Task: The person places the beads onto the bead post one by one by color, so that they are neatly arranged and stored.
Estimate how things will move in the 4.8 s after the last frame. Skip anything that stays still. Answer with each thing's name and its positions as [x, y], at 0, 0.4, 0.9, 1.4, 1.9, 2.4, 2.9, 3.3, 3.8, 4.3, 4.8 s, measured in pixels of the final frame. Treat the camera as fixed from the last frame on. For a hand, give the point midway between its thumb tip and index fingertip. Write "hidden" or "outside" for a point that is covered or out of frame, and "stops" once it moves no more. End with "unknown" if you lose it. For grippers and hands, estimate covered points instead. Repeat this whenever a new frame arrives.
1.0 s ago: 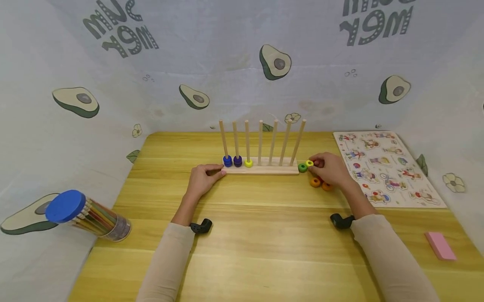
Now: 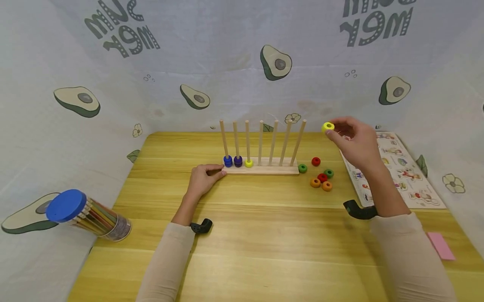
yellow bead: [327, 128] [304, 116] [264, 117] [248, 117] [249, 159] stops
right hand: [337, 126] [314, 117] [272, 118] [256, 118] [258, 119] [297, 117] [327, 141] [321, 160] [317, 165] [314, 165] [312, 168]

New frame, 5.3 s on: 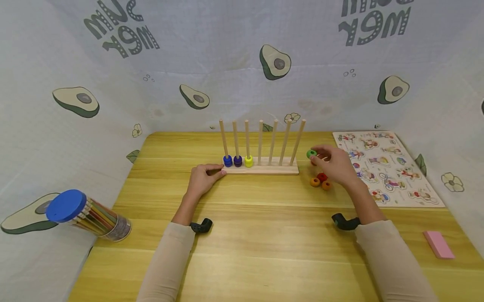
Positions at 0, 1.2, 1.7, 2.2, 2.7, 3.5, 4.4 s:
green bead: [311, 154] [272, 117] [260, 118] [259, 163] stops
right hand: [321, 153] [280, 117] [269, 119] [271, 119] [294, 118] [339, 155] [340, 170]

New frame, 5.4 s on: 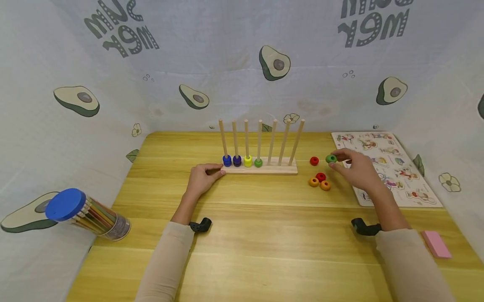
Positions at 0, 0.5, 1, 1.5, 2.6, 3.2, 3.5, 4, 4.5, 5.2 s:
green bead: [330, 159] [323, 130] [285, 116] [263, 117] [259, 157] stops
right hand: [341, 159] [332, 130] [295, 117] [273, 118] [272, 124] [309, 124] [330, 139] [336, 170] [337, 182] [335, 186]

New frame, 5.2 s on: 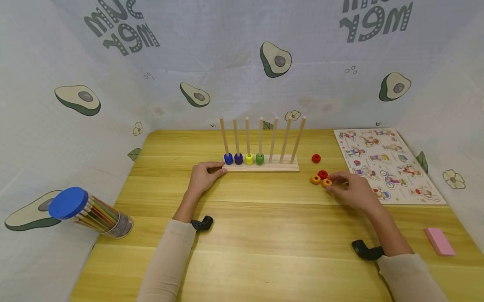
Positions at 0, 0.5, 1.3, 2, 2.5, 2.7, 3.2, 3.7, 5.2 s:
orange bead: [327, 182] [328, 177] [316, 129] [284, 112] [277, 115] [276, 117] [270, 161] stops
right hand: [337, 184] [339, 177] [325, 129] [292, 111] [287, 114] [286, 116] [286, 121] [316, 122] [326, 178]

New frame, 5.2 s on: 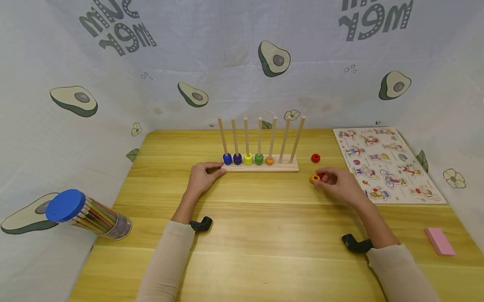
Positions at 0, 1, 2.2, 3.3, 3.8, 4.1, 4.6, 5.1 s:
orange bead: [315, 179] [318, 173] [296, 113] [276, 115] [273, 128] [270, 156] stops
right hand: [326, 178] [327, 174] [304, 113] [284, 116] [283, 120] [289, 117] [328, 125] [333, 154]

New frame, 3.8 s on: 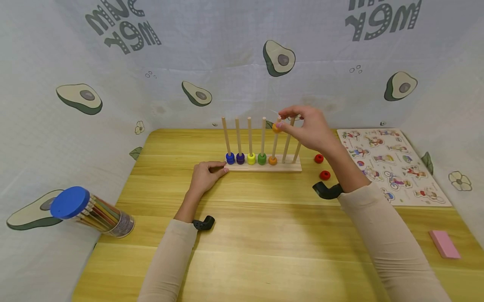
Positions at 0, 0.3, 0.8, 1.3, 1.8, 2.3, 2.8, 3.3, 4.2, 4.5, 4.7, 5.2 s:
orange bead: [277, 128] [273, 156] stops
red bead: [324, 175] [324, 175] [324, 175] [324, 175] [324, 175] [325, 175] [324, 175] [327, 161] [309, 114] [299, 113] [296, 113] [294, 118]
right hand: [288, 120] [294, 117] [333, 125] [338, 155] [335, 166] [333, 173] [333, 176] [335, 162] [319, 113] [308, 111] [306, 112] [303, 118]

